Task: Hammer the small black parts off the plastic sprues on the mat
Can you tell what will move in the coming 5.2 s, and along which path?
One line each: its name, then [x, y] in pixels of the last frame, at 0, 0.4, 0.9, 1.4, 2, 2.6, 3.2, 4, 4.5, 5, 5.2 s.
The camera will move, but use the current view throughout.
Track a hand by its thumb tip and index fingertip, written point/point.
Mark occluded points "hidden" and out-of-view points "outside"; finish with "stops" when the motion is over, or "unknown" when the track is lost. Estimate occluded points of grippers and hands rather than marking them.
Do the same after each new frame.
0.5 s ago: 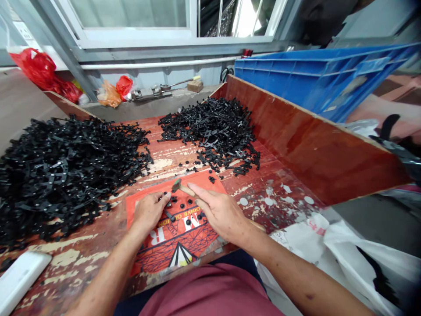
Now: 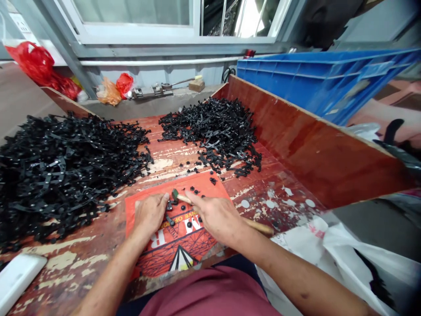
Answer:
small hammer with green head and wooden handle: [195, 205] [197, 192] [188, 187] [215, 190] [215, 195] [210, 194] [193, 191] [203, 177] [221, 204] [225, 212] [225, 213]
black plastic sprue strip: [167, 211] [166, 201] [170, 207] [162, 186] [170, 191] [170, 191] [168, 193] [163, 192] [151, 202] [167, 204] [170, 215]
left hand: [167, 193]/[169, 204] [166, 196]/[169, 203] [184, 197]/[167, 183] [172, 183]/[164, 184] [173, 186]/[168, 189] [174, 187]/[169, 190] [176, 187]/[168, 190] [169, 187]/[167, 172] [160, 207]/[156, 212] [170, 209]/[170, 208] [176, 204]/[172, 217]
right hand: [198, 207]/[187, 192] [197, 200]/[188, 187] [183, 198]/[182, 196] [214, 197]/[208, 191] [216, 203]/[207, 190] [212, 200]/[204, 194] [196, 194]/[184, 179] [202, 183]/[194, 173] [221, 211]/[212, 203] [228, 220]/[218, 216] [228, 221]/[219, 219]

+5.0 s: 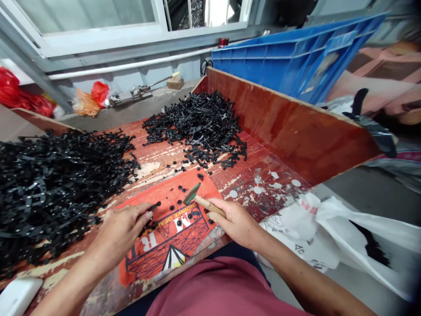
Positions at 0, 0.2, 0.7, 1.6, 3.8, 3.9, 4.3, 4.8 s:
small hammer with green head and wooden handle: [210, 206] [210, 208] [207, 209] [193, 201] [231, 158] [223, 158] [225, 163] [200, 199]
black plastic sprue strip: [151, 209] [158, 219] [160, 216] [165, 213] hidden hidden hidden hidden
left hand: [154, 213]/[156, 212] [161, 207]/[161, 220] unknown
right hand: [212, 214]/[204, 211] [213, 215]/[205, 214] [210, 216]/[199, 211] [198, 207]/[184, 191] [231, 164]/[228, 162] [223, 163]/[221, 161] [224, 163]/[220, 158] [194, 210]/[193, 205]

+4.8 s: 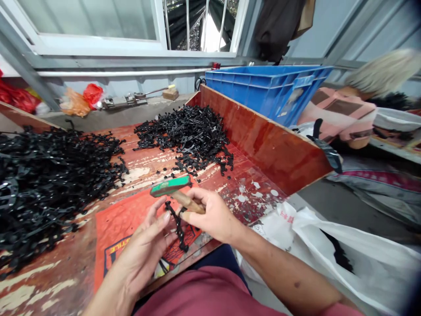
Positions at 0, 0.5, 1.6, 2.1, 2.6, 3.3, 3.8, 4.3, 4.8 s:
small hammer with green head and wooden handle: [189, 203] [190, 218] [202, 229] [202, 230] [197, 229] [190, 229] [185, 231] [187, 222] [185, 228]
black plastic sprue strip: [178, 225] [154, 245] [157, 243] stops
left hand: [173, 214]/[169, 199] [159, 223]/[160, 224] [159, 229]/[156, 242] [159, 230]/[157, 239] [161, 230]/[158, 241] [164, 231]/[158, 242] unknown
right hand: [182, 214]/[182, 209] [177, 234]/[178, 226] [206, 236]/[194, 228] [205, 237]/[194, 232] [201, 233]/[187, 221] [193, 234]/[180, 218] [189, 235]/[175, 220] [193, 231]/[178, 212] [190, 233]/[175, 215]

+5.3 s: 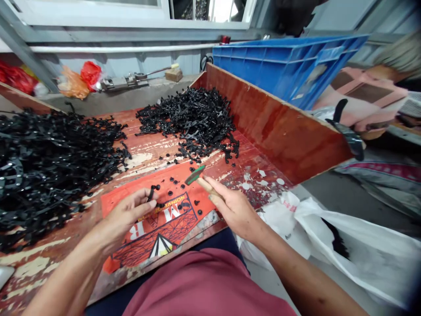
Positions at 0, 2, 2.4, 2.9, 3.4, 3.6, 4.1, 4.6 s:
small hammer with green head and wooden handle: [210, 189] [187, 188] [186, 188] [183, 196] [184, 201] [187, 198] [217, 199] [211, 204]
black plastic sprue strip: [152, 195] [157, 187] [151, 196] [165, 197] [172, 213] [171, 208] stops
left hand: [159, 200]/[157, 199] [168, 189]/[163, 193] [164, 184]/[159, 185] [165, 191]/[170, 186] [172, 210]/[172, 207] [179, 205]/[175, 204] [178, 203]/[172, 210] [181, 204]/[172, 211]
right hand: [213, 196]/[202, 177] [190, 194]/[179, 178] [188, 191]/[180, 177] [183, 205]/[184, 204] [182, 211]/[189, 215] [184, 207]/[182, 207] [217, 207]/[211, 203] [213, 207]/[199, 195]

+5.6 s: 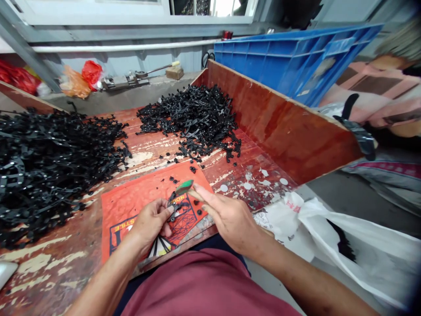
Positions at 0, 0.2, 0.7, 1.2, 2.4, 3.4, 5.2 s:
small hammer with green head and wooden handle: [202, 198] [200, 205] [198, 215] [167, 204] [194, 209] [184, 197] [238, 153]
black plastic sprue strip: [169, 208] [170, 206] [147, 203] [107, 215] [148, 209] [147, 207] hidden
left hand: [178, 206]/[170, 211] [178, 205]/[170, 211] [154, 208]/[148, 202] [123, 215]/[117, 214] [159, 207]/[155, 209] [160, 204]/[153, 208] [149, 194]/[151, 189]
right hand: [203, 209]/[190, 192] [202, 209]/[190, 193] [203, 216]/[203, 218] [169, 205]/[167, 206] [198, 213]/[182, 201] [187, 207]/[175, 188] [236, 155]/[235, 156]

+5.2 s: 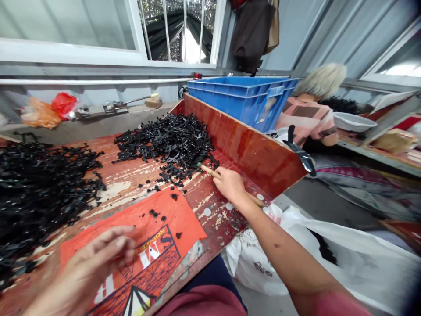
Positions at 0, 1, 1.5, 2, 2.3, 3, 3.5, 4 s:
small hammer with green head and wooden handle: [216, 176] [185, 232] [152, 234] [182, 225] [145, 233] [142, 249] [163, 265] [173, 233]
black plastic sprue strip: hidden [127, 262] [90, 297] [117, 245] [41, 288] [48, 280] [95, 244] [100, 283]
left hand: [124, 237]/[128, 229] [134, 248]/[134, 242] [100, 271]/[104, 271] [130, 238]/[125, 247] [63, 260]/[53, 266] [73, 253]/[63, 260] [109, 239]/[104, 248] [123, 271]/[125, 275]
right hand: [215, 178]/[214, 178] [183, 237]/[186, 240] [149, 239]/[150, 239] [179, 231]/[176, 229] [147, 232]/[147, 233] [146, 241]/[149, 242] [163, 254]/[158, 248] [172, 232]/[168, 233]

